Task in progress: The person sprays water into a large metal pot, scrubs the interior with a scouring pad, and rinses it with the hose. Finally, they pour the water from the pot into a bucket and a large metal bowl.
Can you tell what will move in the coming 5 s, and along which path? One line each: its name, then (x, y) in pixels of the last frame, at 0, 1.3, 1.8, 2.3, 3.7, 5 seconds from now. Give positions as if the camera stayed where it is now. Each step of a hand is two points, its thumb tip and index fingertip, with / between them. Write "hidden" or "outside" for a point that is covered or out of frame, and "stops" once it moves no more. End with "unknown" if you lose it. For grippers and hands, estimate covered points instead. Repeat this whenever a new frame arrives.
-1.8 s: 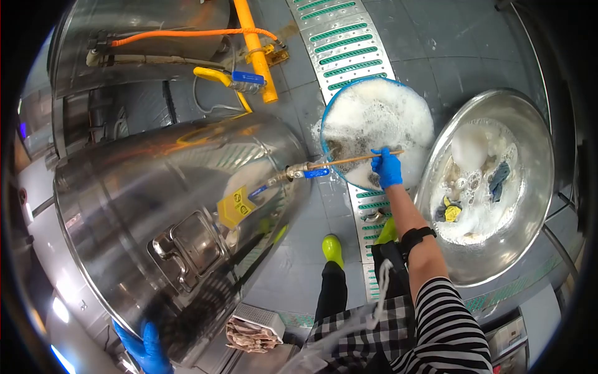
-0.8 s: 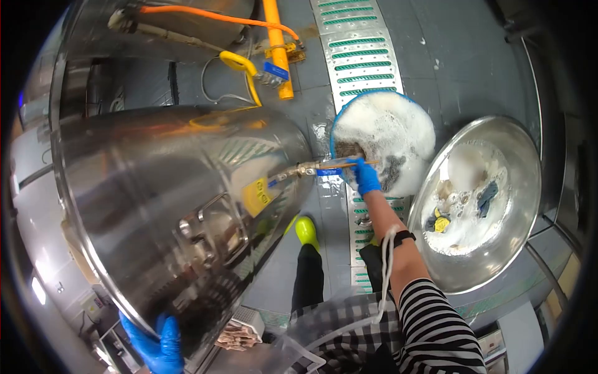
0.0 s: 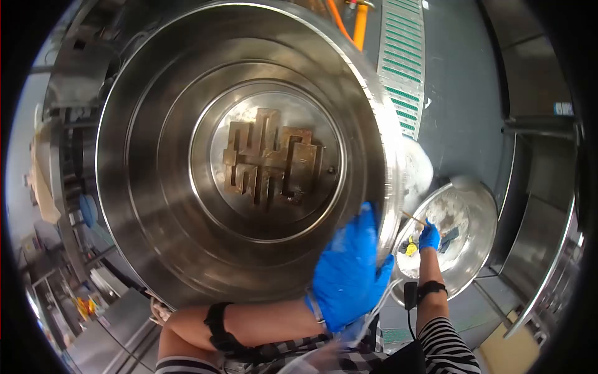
large stainless steel pot: (254, 159) (254, 159) (234, 166) (242, 173) (262, 178) (263, 177)
left hand: (388, 259)/(362, 206) (382, 263)/(362, 211) (333, 296)/(331, 259) (350, 286)/(349, 256) (396, 290)/(399, 256) (395, 295)/(397, 259)
right hand: (430, 220)/(428, 221) (433, 207)/(431, 196) (360, 119)/(368, 108) (381, 132)/(379, 111) (429, 144)/(424, 121) (427, 146)/(419, 126)

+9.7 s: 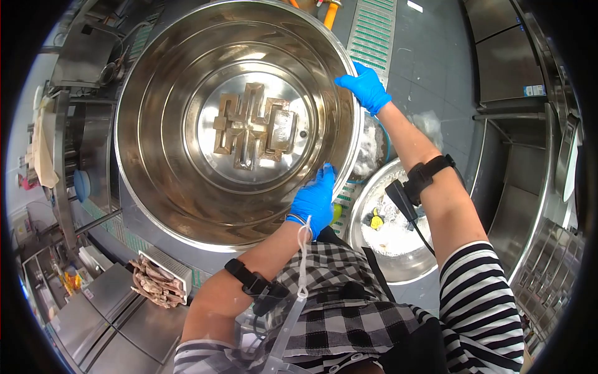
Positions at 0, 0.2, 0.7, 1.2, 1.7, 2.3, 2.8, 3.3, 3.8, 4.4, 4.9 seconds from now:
large stainless steel pot: (239, 126) (239, 126) (237, 126) (235, 125) (222, 123) (221, 115) stops
thin wooden stick: hidden hidden hidden hidden hidden (318, 46) (252, 220) (175, 279) (115, 192) hidden hidden
steel wool scouring pad: hidden hidden hidden (362, 149) (362, 149) (362, 149) (362, 149) (362, 149) (362, 149) (361, 147) (381, 166)
right hand: (338, 78)/(338, 70) (338, 79)/(338, 72) (336, 78)/(337, 69) (325, 73)/(326, 66) (284, 68)/(294, 57) (286, 84)/(299, 65) (283, 276)/(270, 267) (255, 315)/(235, 309) (350, 222)/(354, 212) (367, 154)/(373, 151) (392, 167)/(396, 160)

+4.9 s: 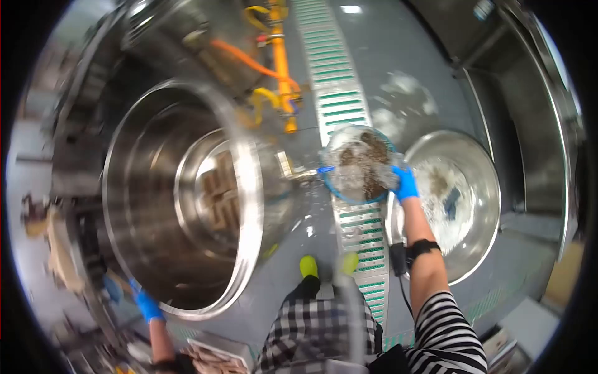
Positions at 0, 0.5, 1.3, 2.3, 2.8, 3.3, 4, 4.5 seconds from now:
thin wooden stick: hidden (101, 245) (111, 184) (103, 196) (103, 191) (102, 189) (111, 191) (112, 193)
steel wool scouring pad: (381, 174) (350, 178) (266, 152) (270, 153) hidden hidden hidden hidden
left hand: (138, 284)/(136, 274) (104, 249)/(105, 242) (116, 189)/(110, 183) (115, 197)/(108, 189) (115, 192)/(110, 185) (115, 191)/(110, 185) (114, 190)/(111, 187) (117, 195)/(111, 189)
right hand: (393, 168)/(394, 159) (362, 145)/(350, 136) (273, 151)/(283, 164) (272, 144)/(280, 145) (199, 233)/(202, 232) (272, 249)/(277, 241) (259, 223)/(269, 218) (203, 196)/(206, 195)

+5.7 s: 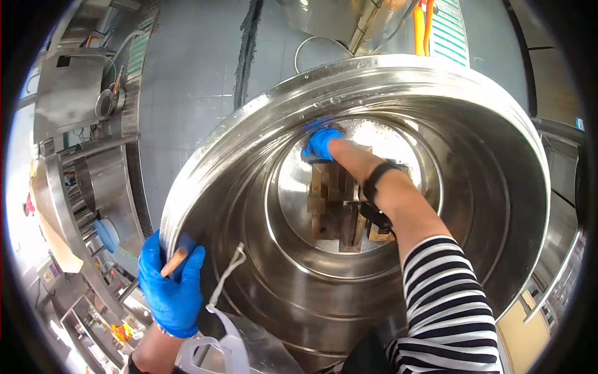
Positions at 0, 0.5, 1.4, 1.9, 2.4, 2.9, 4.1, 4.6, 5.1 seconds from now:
thin wooden stick: (173, 265) (175, 286) (177, 278) (165, 235) (177, 228) (169, 343) (418, 332) hidden hidden
steel wool scouring pad: (312, 156) hidden hidden hidden (347, 263) (442, 349) (466, 286) hidden hidden
left hand: (194, 252)/(170, 234) (198, 256)/(170, 237) (193, 254)/(169, 231) (192, 249)/(166, 227) (199, 256)/(162, 228) (180, 352)/(184, 338) (272, 369)/(273, 354) (181, 314)/(180, 308) (125, 264)/(129, 258)
right hand: (315, 147)/(314, 145) (302, 146)/(302, 141) (337, 252)/(336, 253) (325, 271)/(327, 270) (372, 337)/(364, 336) outside (401, 341)/(401, 334) (355, 371)/(351, 354) (368, 347)/(359, 332)

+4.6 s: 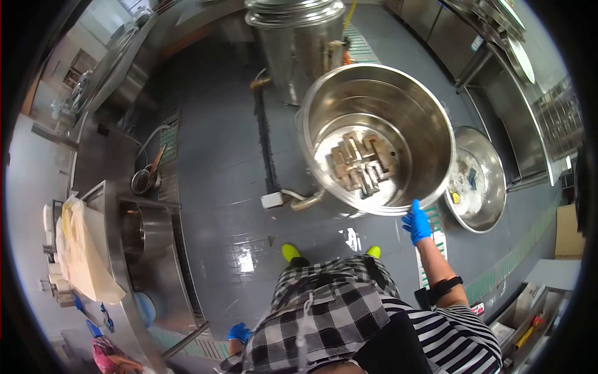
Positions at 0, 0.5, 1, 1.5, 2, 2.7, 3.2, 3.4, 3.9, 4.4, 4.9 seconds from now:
gray water hose: hidden (297, 125) (297, 125) (297, 125) (335, 111) (314, 132) (321, 28) (301, 70) (283, 90) (274, 201) (303, 208)
left hand: (250, 331)/(248, 325) (199, 254)/(203, 251) (182, 183)/(184, 182) (282, 72)/(287, 73) (348, 71)/(345, 73) (277, 128)/(274, 132) outside (278, 4)/(277, 14) outside (251, 105)/(253, 121) (237, 110)/(238, 120)
right hand: (416, 201)/(408, 208) (416, 203)/(404, 203) (417, 211)/(410, 218) (376, 233)/(368, 237) (325, 204)/(333, 220) (323, 171)/(324, 186) (254, 103)/(266, 110) (284, 70)/(286, 68) (259, 195)/(264, 191) (233, 116)/(239, 117) (257, 101)/(275, 108)

